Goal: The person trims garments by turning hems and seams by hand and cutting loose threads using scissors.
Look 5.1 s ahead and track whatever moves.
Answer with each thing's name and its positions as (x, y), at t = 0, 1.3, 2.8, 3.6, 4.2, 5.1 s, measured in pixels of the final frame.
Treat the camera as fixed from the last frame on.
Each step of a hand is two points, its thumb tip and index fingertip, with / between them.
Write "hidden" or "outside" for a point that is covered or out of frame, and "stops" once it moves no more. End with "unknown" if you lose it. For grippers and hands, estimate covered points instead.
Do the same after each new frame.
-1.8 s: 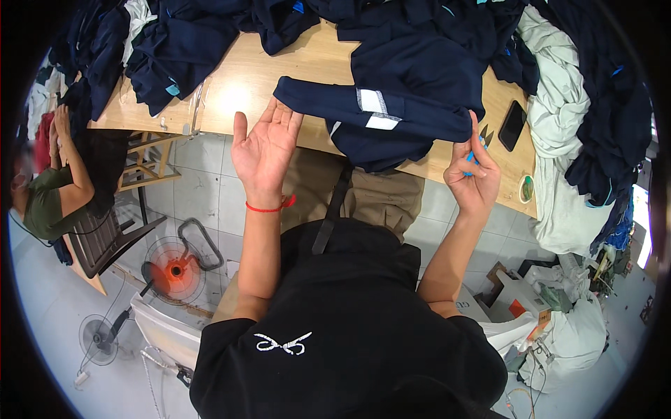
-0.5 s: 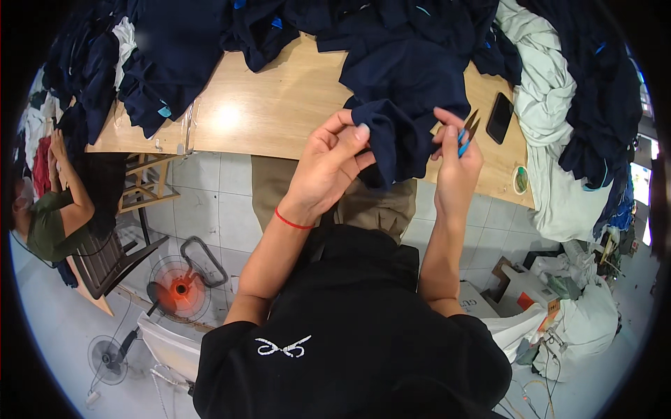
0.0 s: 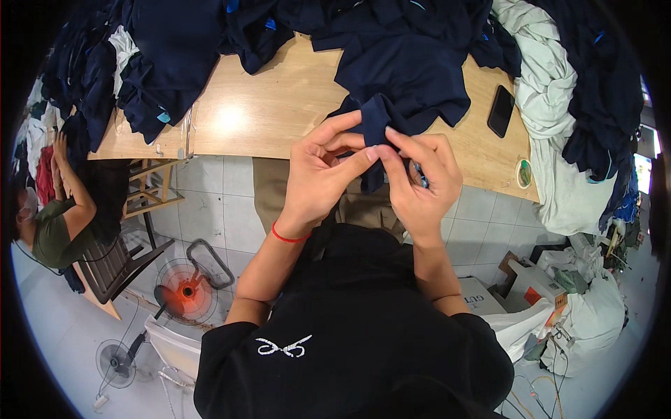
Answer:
navy shorts with white trim: (396, 100) (389, 103) (394, 109) (368, 102) (355, 101) (344, 112)
blue thread snips: (420, 174) (402, 163) (393, 147) (497, 129) (453, 137) (458, 116)
left hand: (371, 152)/(361, 111) (349, 147)/(352, 120) (318, 132)/(311, 119) (267, 123)/(267, 109) (355, 92)/(344, 86) (278, 132)/(300, 109)
right hand: (389, 146)/(393, 132) (383, 160)/(398, 152) (396, 158)/(401, 155) (480, 108)/(484, 111) (444, 118)/(446, 125) (370, 171)/(364, 159)

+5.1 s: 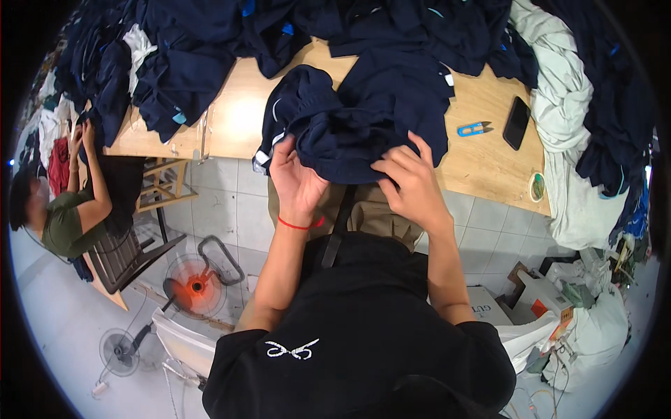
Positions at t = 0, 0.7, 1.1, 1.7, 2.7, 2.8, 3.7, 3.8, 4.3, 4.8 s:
navy shorts with white trim: (362, 120) (347, 122) (348, 123) (352, 125) (354, 135) (358, 135) stops
left hand: (294, 137)/(318, 115) (320, 136)/(318, 125) (316, 147)/(316, 129) (339, 137)/(335, 136) (332, 168)/(323, 161) (332, 160)/(325, 154) (329, 143)/(328, 139) stops
right hand: (385, 180)/(379, 169) (357, 154)/(350, 148) (387, 125)/(391, 107) (406, 138)/(402, 104) (459, 127)/(454, 127) (468, 138)/(465, 126) (516, 369)/(546, 313) (543, 337)/(569, 277) (539, 378)/(574, 330) (558, 364)/(592, 314)

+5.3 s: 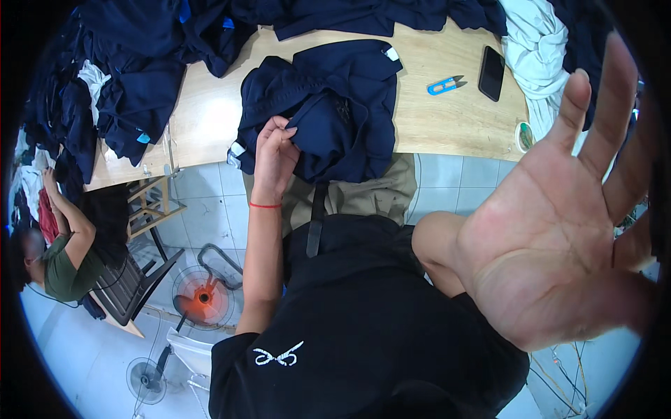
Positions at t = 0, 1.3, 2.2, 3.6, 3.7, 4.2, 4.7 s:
navy shorts with white trim: (322, 112) (307, 115) (307, 115) (296, 110) (296, 114) stops
blue thread snips: (446, 85) (446, 85) (446, 85) (360, 139) (357, 141) (351, 139) (346, 142)
left hand: (291, 127)/(288, 125) (145, 317)/(117, 56) (238, 127)/(241, 120) (313, 137)/(317, 133) (313, 139)/(318, 135) (308, 145)/(315, 143) (313, 148)/(317, 144)

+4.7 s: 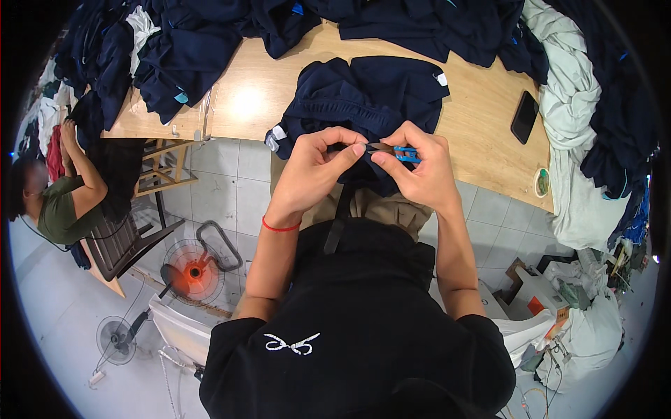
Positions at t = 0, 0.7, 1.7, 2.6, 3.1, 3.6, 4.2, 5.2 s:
navy shorts with white trim: (362, 115) (368, 121) (367, 114) (371, 106) (369, 109) (369, 110) (367, 112) (405, 97)
blue thread snips: (398, 152) (428, 146) (465, 143) (409, 163) (408, 155) (398, 152) (406, 148) (488, 113)
left hand: (361, 150)/(365, 147) (302, 95)/(301, 80) (355, 139)/(349, 150) (331, 140)/(322, 130) (331, 160)/(334, 150) (339, 168)/(337, 158) (345, 157)/(320, 151) (325, 154)/(322, 132)
right hand: (375, 158)/(392, 150) (404, 133)/(419, 121) (465, 129)/(457, 125) (376, 152)/(376, 134) (381, 143)/(382, 147) (361, 150)/(362, 148) (375, 147)/(373, 153) (360, 154)/(353, 136)

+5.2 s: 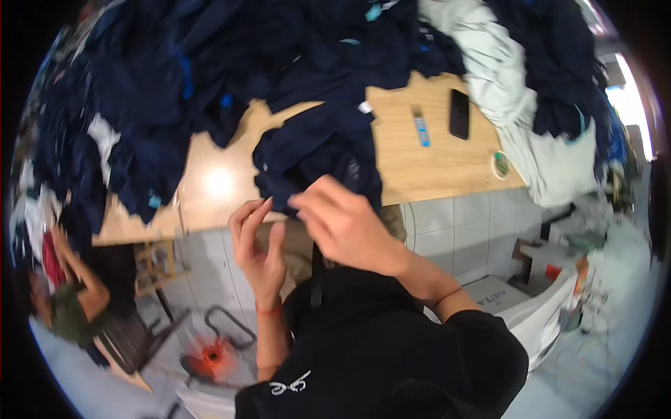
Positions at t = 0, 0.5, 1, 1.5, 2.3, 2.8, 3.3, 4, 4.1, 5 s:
navy shorts with white trim: (320, 159) (321, 160) (291, 161) (304, 154) (271, 168) (289, 166) (290, 170) (292, 166) (294, 163) (289, 167)
left hand: (282, 221)/(275, 203) (246, 181)/(260, 188) (295, 173)/(293, 130) (318, 209)/(322, 179) (307, 183)/(299, 168) (263, 195)/(257, 185) (199, 190)/(191, 187) (124, 116)/(119, 125) (127, 115)/(125, 126) (105, 138)/(103, 137)
right hand: (308, 214)/(296, 202) (344, 193)/(339, 170) (331, 199)/(328, 151) (322, 214)/(321, 204) (300, 162)/(302, 159) (288, 148)/(295, 147) (288, 149)/(293, 147) (290, 151)/(295, 149) (290, 152)/(295, 150) (283, 151)/(289, 148)

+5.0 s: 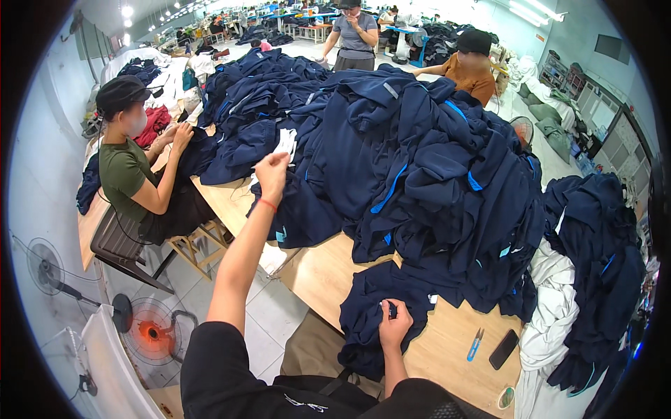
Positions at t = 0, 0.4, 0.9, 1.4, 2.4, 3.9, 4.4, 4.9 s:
small white fabric strip: (286, 157) (336, 269) (407, 324) (448, 304) (389, 324) (402, 346) (396, 343) (396, 333)
left hand: (288, 159)/(286, 156) (329, 277)/(333, 270) (401, 342)/(414, 333) (394, 313)/(404, 316) (386, 313)/(403, 312) (391, 353)/(383, 348) (385, 343)/(386, 340) (381, 341)/(385, 335)
right hand: (386, 301)/(390, 302) (388, 304)/(391, 304) (402, 329)/(409, 319) (439, 313)/(430, 316) (391, 337)/(414, 308) (397, 340)/(395, 341) (394, 335)/(391, 338) (395, 333)/(398, 325)

